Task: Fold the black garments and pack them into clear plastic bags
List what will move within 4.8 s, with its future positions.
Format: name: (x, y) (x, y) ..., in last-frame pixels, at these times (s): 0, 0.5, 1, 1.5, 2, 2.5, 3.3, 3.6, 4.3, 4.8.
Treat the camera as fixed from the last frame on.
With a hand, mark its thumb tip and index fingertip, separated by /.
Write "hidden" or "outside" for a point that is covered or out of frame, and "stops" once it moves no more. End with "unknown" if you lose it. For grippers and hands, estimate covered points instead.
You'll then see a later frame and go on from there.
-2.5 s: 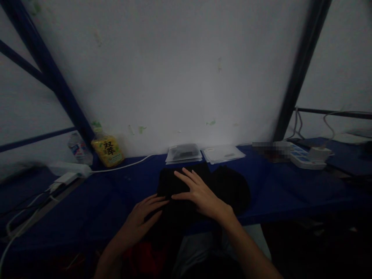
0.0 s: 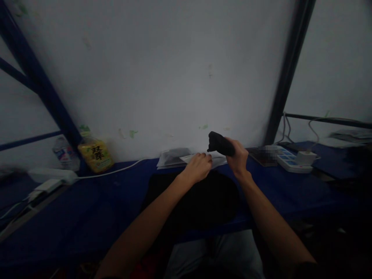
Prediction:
black garment: (221, 144) (199, 163) (202, 174) (205, 182) hidden hidden hidden hidden hidden hidden
clear plastic bag: (203, 159) (194, 172) (193, 172) (192, 171) (198, 169) (198, 170) (200, 169) (202, 169) (195, 163) (195, 162)
left hand: (210, 167)/(212, 166) (200, 185)/(207, 178) unknown
right hand: (229, 151)/(224, 139) (211, 167)/(203, 158) (212, 188)/(204, 182) (210, 195)/(201, 187) (197, 184)/(191, 169) unknown

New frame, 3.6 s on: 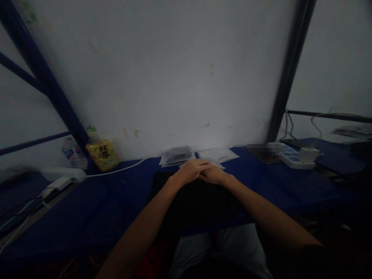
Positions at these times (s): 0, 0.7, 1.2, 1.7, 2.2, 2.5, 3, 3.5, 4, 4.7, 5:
black garment: hidden hidden hidden (199, 157) (198, 157) (200, 170) (200, 173) (199, 174) (197, 167) (193, 158) (191, 153)
clear plastic bag: (205, 166) (198, 160) (198, 159) (199, 157) (198, 157) (200, 172) (200, 173) (199, 174) (201, 165) (201, 163) (191, 153)
left hand: (203, 171)/(214, 168) (196, 160)/(197, 158) (197, 160)/(199, 158) (189, 154)/(192, 154) (181, 152)/(181, 152) (196, 166)/(198, 161) unknown
right hand: (197, 175)/(193, 170) (202, 163)/(198, 160) (200, 160)/(201, 160) (209, 153)/(209, 152) (220, 149)/(220, 148) (207, 164)/(204, 162) (205, 176)/(200, 173) (202, 175)/(199, 167) (208, 169)/(205, 167) (205, 163)/(204, 164) (214, 153)/(215, 142)

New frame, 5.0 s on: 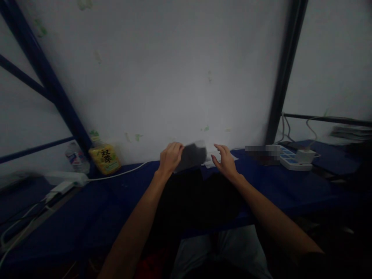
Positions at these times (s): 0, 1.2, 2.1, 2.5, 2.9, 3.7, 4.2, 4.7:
black garment: (191, 157) (181, 154) stops
clear plastic bag: (191, 157) (180, 155) stops
black garment: (196, 200) (191, 198) (190, 191) (193, 194) (193, 194) (190, 196) (189, 196) (185, 206)
left hand: (183, 148)/(183, 149) (179, 176)/(178, 171) (166, 169)/(167, 168) (161, 173)/(168, 181) (167, 187)/(170, 184) stops
right hand: (213, 156)/(213, 145) (200, 180)/(197, 177) (203, 165)/(198, 161) (208, 175)/(204, 175) (226, 178)/(234, 180) (208, 183)/(196, 184) (201, 180)/(194, 186) (163, 194)/(156, 196)

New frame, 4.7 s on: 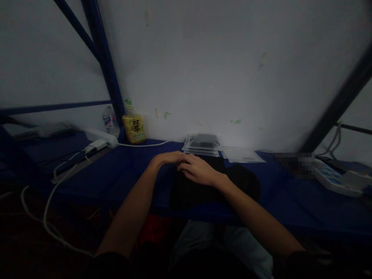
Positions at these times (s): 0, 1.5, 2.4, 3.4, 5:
black garment: (206, 188) (261, 144) (256, 139) (235, 177) hidden
clear plastic bag: (242, 156) (236, 153) (238, 165) (216, 164) (228, 165)
right hand: (187, 171)/(180, 171) (264, 140)/(263, 144) (265, 143)/(262, 138) (247, 186)/(237, 178) unknown

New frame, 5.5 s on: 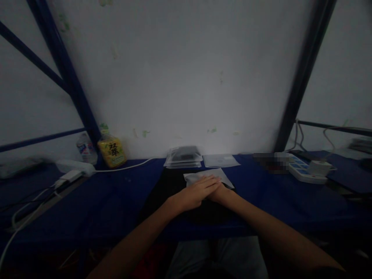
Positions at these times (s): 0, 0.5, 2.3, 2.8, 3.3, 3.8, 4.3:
black garment: hidden hidden (198, 191) (197, 192) (199, 181) (190, 149) (186, 150)
clear plastic bag: (209, 180) (209, 181) (198, 193) (197, 192) (196, 181) (188, 149) (185, 151)
black garment: (201, 212) (201, 212) (201, 212) (201, 212) (201, 212) (201, 212) (206, 201)
left hand: (197, 195)/(221, 183) (192, 202)/(214, 187) (201, 192)/(198, 177) (202, 202)/(199, 181) (193, 189)/(202, 181) (183, 152)/(190, 148) (184, 169)/(190, 162)

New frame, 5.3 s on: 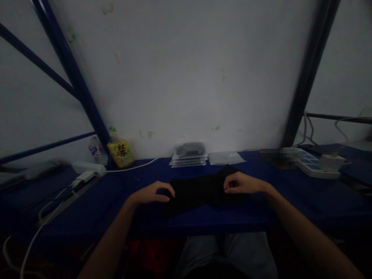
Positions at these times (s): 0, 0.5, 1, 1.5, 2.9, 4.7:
black garment: (203, 191) (207, 193) (199, 202) (220, 199) (215, 190) (220, 179)
clear plastic bag: (226, 158) (226, 158) (226, 158) (226, 158) (226, 158) (213, 170)
left hand: (170, 199)/(173, 197) (175, 208)/(176, 203) (187, 216)/(188, 211) (203, 220)/(207, 211) (208, 191)/(207, 190) (219, 188)/(224, 186)
right hand: (227, 188)/(226, 188) (240, 168)/(243, 171) (215, 188)/(216, 190) (238, 171)/(236, 170) (238, 184)/(224, 176) (242, 185)/(227, 177)

